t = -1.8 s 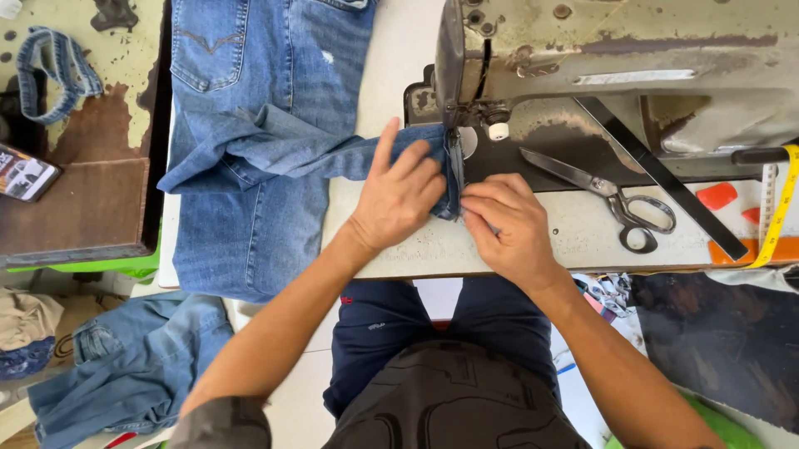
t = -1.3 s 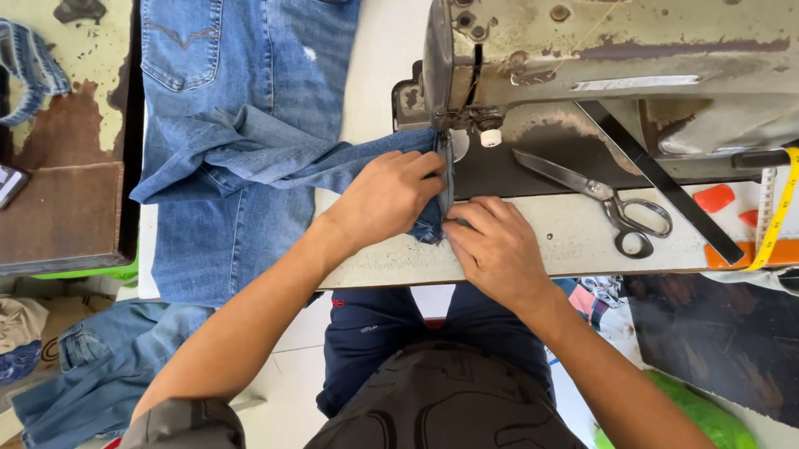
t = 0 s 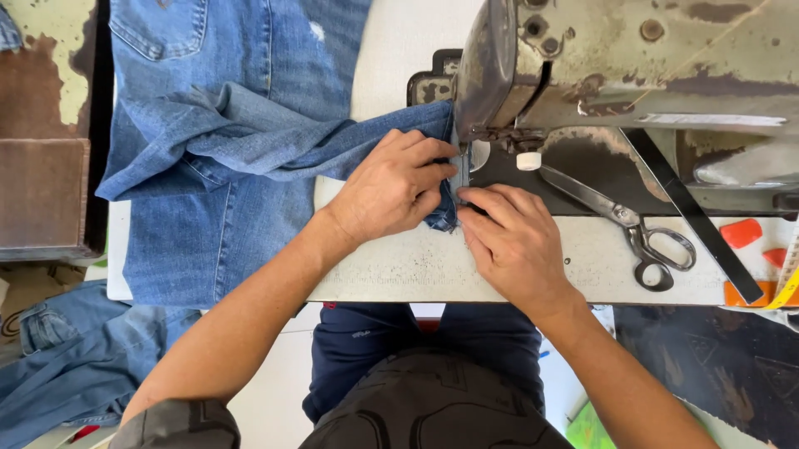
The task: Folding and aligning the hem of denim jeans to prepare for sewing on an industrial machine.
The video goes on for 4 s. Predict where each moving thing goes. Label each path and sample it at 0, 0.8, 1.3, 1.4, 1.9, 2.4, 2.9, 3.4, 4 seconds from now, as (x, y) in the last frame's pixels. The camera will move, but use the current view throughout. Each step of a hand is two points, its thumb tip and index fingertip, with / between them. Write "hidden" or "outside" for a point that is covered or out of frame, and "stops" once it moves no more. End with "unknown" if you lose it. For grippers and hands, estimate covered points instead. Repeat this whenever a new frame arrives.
blue denim jeans with stitched back pocket: (256, 140) (251, 140) (242, 148) (244, 154) (248, 148) (245, 155) (248, 155) (246, 145) (245, 136)
left hand: (442, 173)/(450, 173) (430, 193)/(430, 183) (386, 189)/(395, 154) (371, 176)/(365, 163) (438, 264)/(441, 224) (454, 232)/(444, 214) (433, 243)/(474, 214) (449, 226)/(453, 219) (451, 202)/(453, 199)
right hand: (465, 211)/(460, 211) (474, 197)/(474, 183) (455, 203)/(455, 217) (465, 205)/(467, 222) (467, 251)/(468, 216) (461, 220)/(452, 217) (469, 240)/(464, 243) (462, 253)/(459, 242) (460, 243)/(462, 219)

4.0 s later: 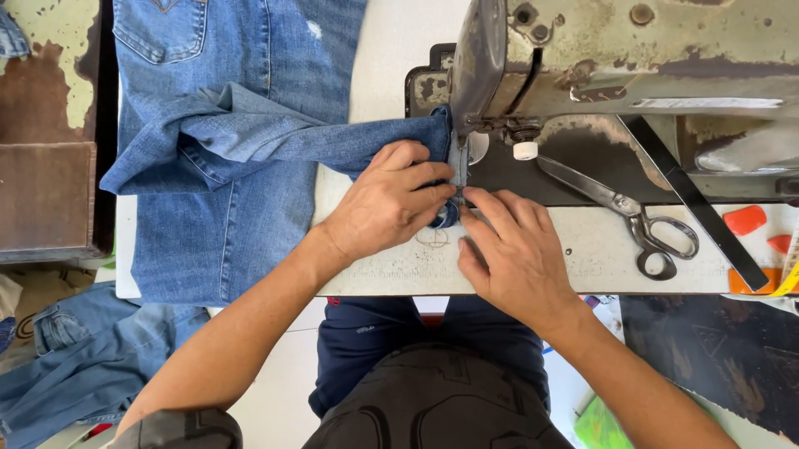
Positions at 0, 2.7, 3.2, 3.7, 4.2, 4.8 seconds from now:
blue denim jeans with stitched back pocket: (250, 137) (255, 137) (253, 143) (225, 148) (208, 126) (266, 135)
left hand: (452, 198)/(454, 195) (425, 186)/(437, 158) (421, 158)/(424, 163) (344, 173)/(355, 128) (330, 110)/(325, 93) (407, 196)/(407, 183)

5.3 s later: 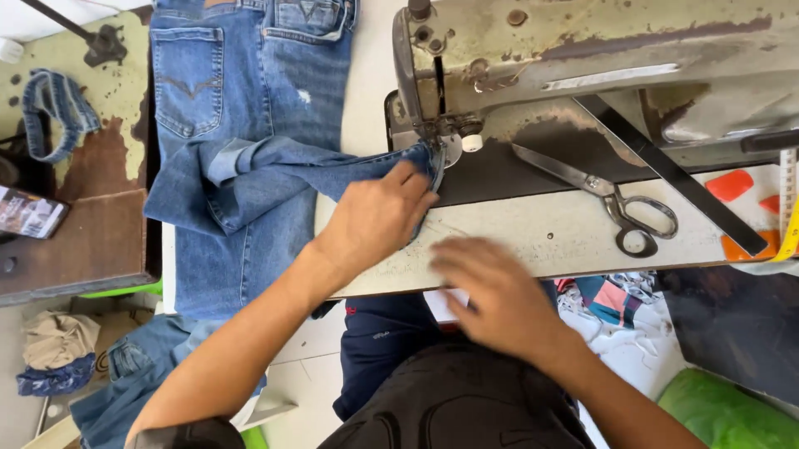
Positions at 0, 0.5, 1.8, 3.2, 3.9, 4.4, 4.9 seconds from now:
blue denim jeans with stitched back pocket: (262, 165) (255, 161) (247, 175) (247, 173) (249, 170) (246, 168) (216, 172)
left hand: (428, 198)/(419, 198) (419, 187)/(419, 189) (422, 189)/(419, 186) (423, 176)/(417, 178) (420, 161)/(419, 163) (422, 165)/(418, 163) (333, 178)/(318, 145)
right hand: (436, 291)/(425, 270) (448, 215)/(439, 191) (438, 217)/(433, 200) (434, 211)/(435, 189) (703, 94)/(676, 77) (739, 186)/(748, 177) (413, 188)/(415, 189)

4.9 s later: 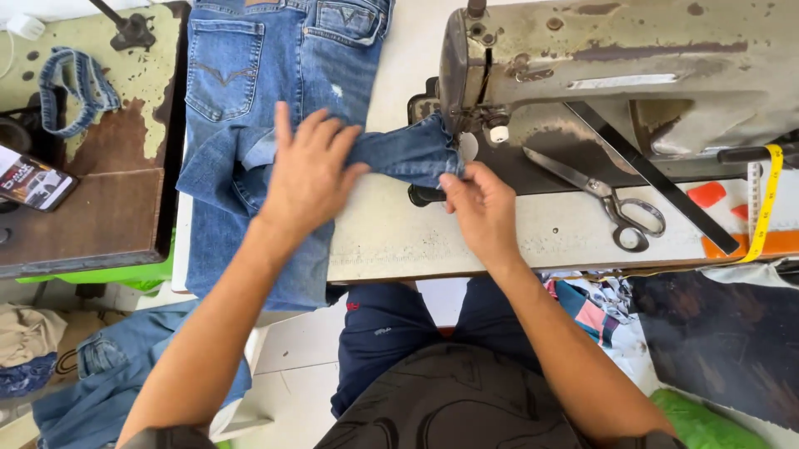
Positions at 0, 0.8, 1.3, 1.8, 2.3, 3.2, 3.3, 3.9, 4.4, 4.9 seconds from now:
blue denim jeans with stitched back pocket: (267, 143) (299, 153) (301, 147) (300, 148) (295, 147) (290, 145) (293, 149) (291, 150) (292, 146) (302, 145)
left hand: (370, 164)/(361, 131) (444, 232)/(450, 194) (442, 201)/(458, 194) (452, 189)/(454, 191) (454, 190)/(453, 191) (448, 167)/(446, 170) (447, 168)/(445, 167) (452, 203)/(446, 178) (445, 169)/(450, 170) (450, 176)/(451, 164)
right hand: (444, 178)/(445, 180) (463, 215)/(450, 204) (457, 226)/(450, 227) (472, 216)/(467, 200) (471, 209)/(458, 191) (466, 190)/(458, 164) (469, 195)/(464, 167) (460, 185)/(457, 186) (467, 202)/(464, 204) (471, 199)/(464, 197)

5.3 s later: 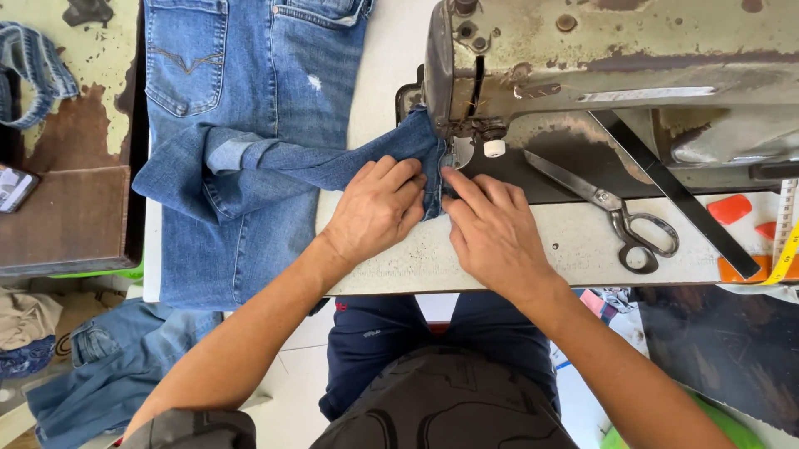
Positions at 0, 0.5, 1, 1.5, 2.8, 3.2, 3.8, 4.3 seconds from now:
blue denim jeans with stitched back pocket: (260, 157) (257, 160) (251, 158) (252, 156) (251, 152) (253, 154) (232, 172) (205, 190)
large metal tailor's scissors: (608, 201) (608, 201) (608, 201) (608, 201) (608, 201) (608, 201) (608, 201) (481, 287)
left hand: (426, 192)/(416, 193) (423, 194)/(429, 181) (420, 189)/(436, 172) (423, 185)/(433, 183) (424, 162)/(432, 159) (423, 164)/(432, 159) (371, 202)/(386, 192) (348, 225)/(365, 212)

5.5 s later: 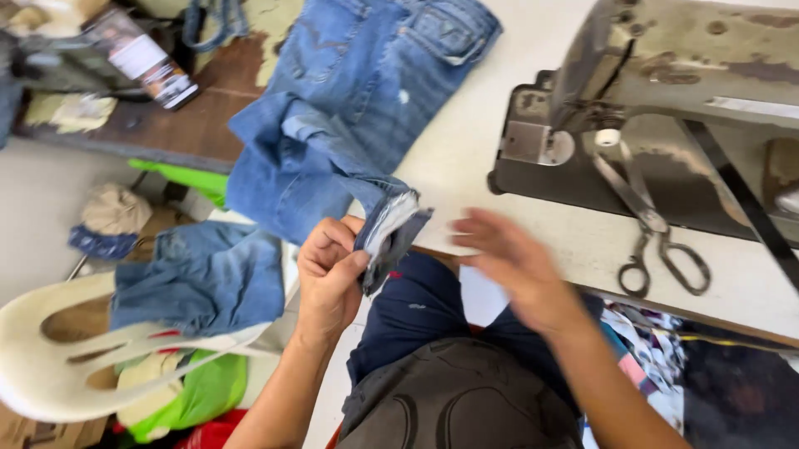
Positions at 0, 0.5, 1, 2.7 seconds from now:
blue denim jeans with stitched back pocket: (343, 131) (290, 194) (336, 134) (380, 127)
left hand: (373, 257)/(351, 250) (244, 342)/(234, 362) (236, 302)/(236, 296) (370, 38)/(369, 25)
right hand: (474, 264)/(476, 213) (334, 340)/(325, 355) (325, 284)/(340, 259) (498, 191)/(491, 167)

